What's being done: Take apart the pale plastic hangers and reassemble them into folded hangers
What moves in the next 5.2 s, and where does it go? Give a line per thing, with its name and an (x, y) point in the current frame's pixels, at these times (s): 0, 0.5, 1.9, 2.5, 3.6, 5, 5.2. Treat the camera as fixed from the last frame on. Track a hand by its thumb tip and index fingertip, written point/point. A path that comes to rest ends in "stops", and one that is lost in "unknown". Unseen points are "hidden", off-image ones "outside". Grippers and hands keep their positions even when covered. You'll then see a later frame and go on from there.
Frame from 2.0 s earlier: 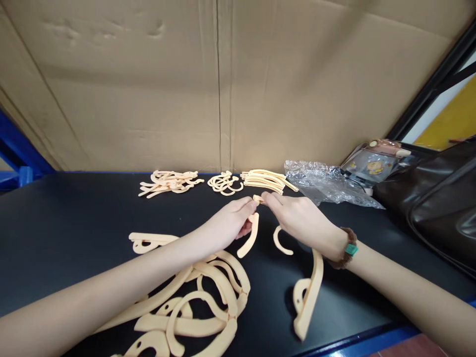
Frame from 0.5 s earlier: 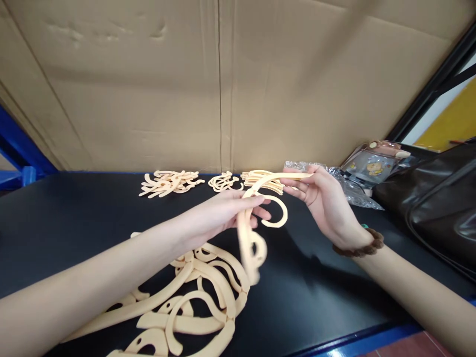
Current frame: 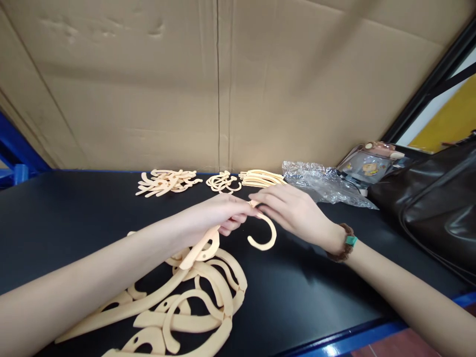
pale plastic folding hanger: (234, 218) (226, 223) (263, 172) (285, 220) (248, 186) (263, 165) (259, 165)
left hand: (269, 215)/(248, 219) (272, 229)/(246, 231) (244, 172)/(242, 186) (250, 205)/(252, 212) (230, 159)/(245, 184) unknown
right hand: (262, 208)/(251, 202) (266, 218)/(250, 216) (270, 169)/(261, 159) (266, 201)/(259, 207) (284, 166)/(282, 161) (267, 162)/(260, 166) (262, 161)/(256, 164)

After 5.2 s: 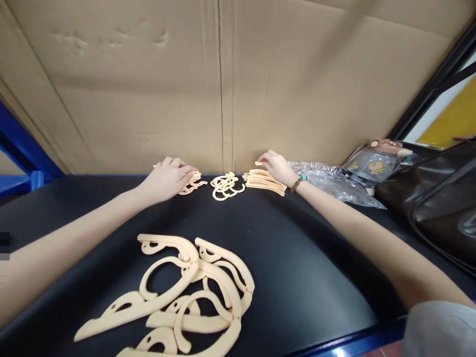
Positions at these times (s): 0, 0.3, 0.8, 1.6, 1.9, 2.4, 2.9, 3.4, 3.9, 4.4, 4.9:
pale plastic folding hanger: (237, 268) (237, 268) (247, 254) (279, 222) (278, 218) (280, 211) (292, 211) (313, 202) (342, 185) (245, 210) (224, 213)
pale plastic folding hanger: (216, 314) (216, 314) (216, 314) (216, 314) (256, 262) (235, 243) (234, 272) stops
left hand: (193, 172)/(197, 174) (186, 178)/(187, 173) (227, 207)/(224, 208) (256, 190)/(250, 203) (254, 193)/(252, 201) (250, 190)/(240, 204) (201, 169)/(193, 170) (308, 190)/(302, 205) (313, 168)/(336, 207) (273, 200)/(260, 208) (254, 211)/(241, 212)
right hand: (265, 161)/(259, 165) (251, 167)/(245, 171) (231, 236)/(234, 237) (265, 191)/(258, 193) (268, 195)/(257, 194) (271, 186)/(269, 191) (271, 172)/(275, 177) (309, 138)/(306, 131) (408, 122)/(428, 76) (297, 164)/(282, 148) (261, 204)/(253, 203)

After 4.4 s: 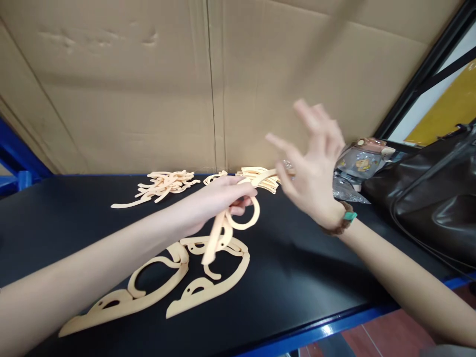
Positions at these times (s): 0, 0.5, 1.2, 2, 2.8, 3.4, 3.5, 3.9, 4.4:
pale plastic folding hanger: (234, 205) (214, 209) (210, 204) (231, 151) (265, 181) (244, 155) (231, 167) (228, 188) (219, 188)
left hand: (259, 195)/(247, 202) (242, 206)/(230, 208) (228, 168)/(208, 184) (217, 156)/(218, 170) (230, 176)/(228, 188) (225, 159)/(236, 181) (229, 169)/(229, 183) (228, 188)/(221, 194) (218, 193)/(213, 200)
right hand: (281, 161)/(266, 146) (250, 200)/(243, 200) (237, 162)/(232, 166) (247, 150)/(242, 145) (253, 171)/(253, 183) (277, 137)/(275, 134) (268, 147)/(265, 145) (243, 180)/(240, 184) (235, 183)/(230, 188)

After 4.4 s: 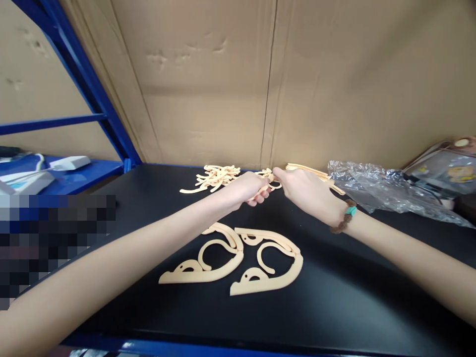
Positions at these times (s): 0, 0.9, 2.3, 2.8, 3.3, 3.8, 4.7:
pale plastic folding hanger: (277, 259) (277, 259) (357, 252) (378, 228) (320, 209) (281, 198) (263, 224)
right hand: (287, 179)/(280, 183) (276, 191)/(272, 191) (316, 195)/(302, 197) (318, 178)/(314, 189) (341, 168)/(342, 158) (340, 170)/(346, 168) (304, 221)/(289, 217)

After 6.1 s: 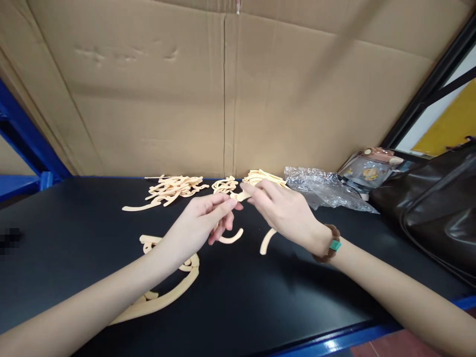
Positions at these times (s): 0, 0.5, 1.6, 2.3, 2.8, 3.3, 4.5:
pale plastic folding hanger: (251, 206) (257, 231) (256, 191) (222, 225) (232, 234) (219, 283) hidden
left hand: (239, 203)/(240, 212) (245, 222)/(238, 240) (244, 194)/(245, 200) (237, 213)/(236, 230) (237, 230)/(231, 248) (234, 229)/(214, 249) (183, 195)/(181, 177)
right hand: (261, 196)/(246, 190) (257, 219)/(257, 229) (279, 175)/(278, 168) (241, 228)/(240, 217) (241, 224)/(254, 235) (251, 189)/(260, 199) (176, 242)/(195, 228)

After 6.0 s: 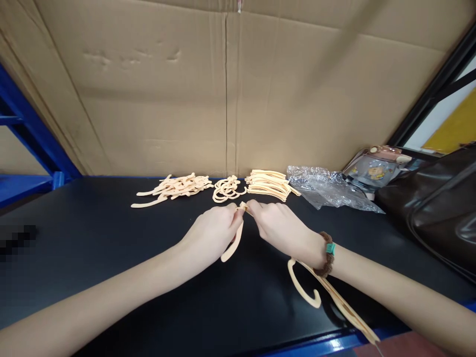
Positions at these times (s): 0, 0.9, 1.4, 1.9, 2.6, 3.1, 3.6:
pale plastic folding hanger: (301, 260) (246, 203) (247, 185) (236, 218) (232, 231) (223, 253) (218, 227)
left hand: (243, 212)/(235, 231) (217, 169)/(226, 183) (239, 196)/(239, 201) (244, 206)/(250, 210) (254, 230)/(249, 242) (250, 251)/(235, 261) (221, 210)/(225, 212)
right hand: (262, 214)/(253, 217) (289, 181)/(289, 179) (281, 188)/(285, 187) (254, 225)/(249, 209) (263, 220)/(256, 219) (269, 193)/(266, 201) (251, 170)/(248, 172)

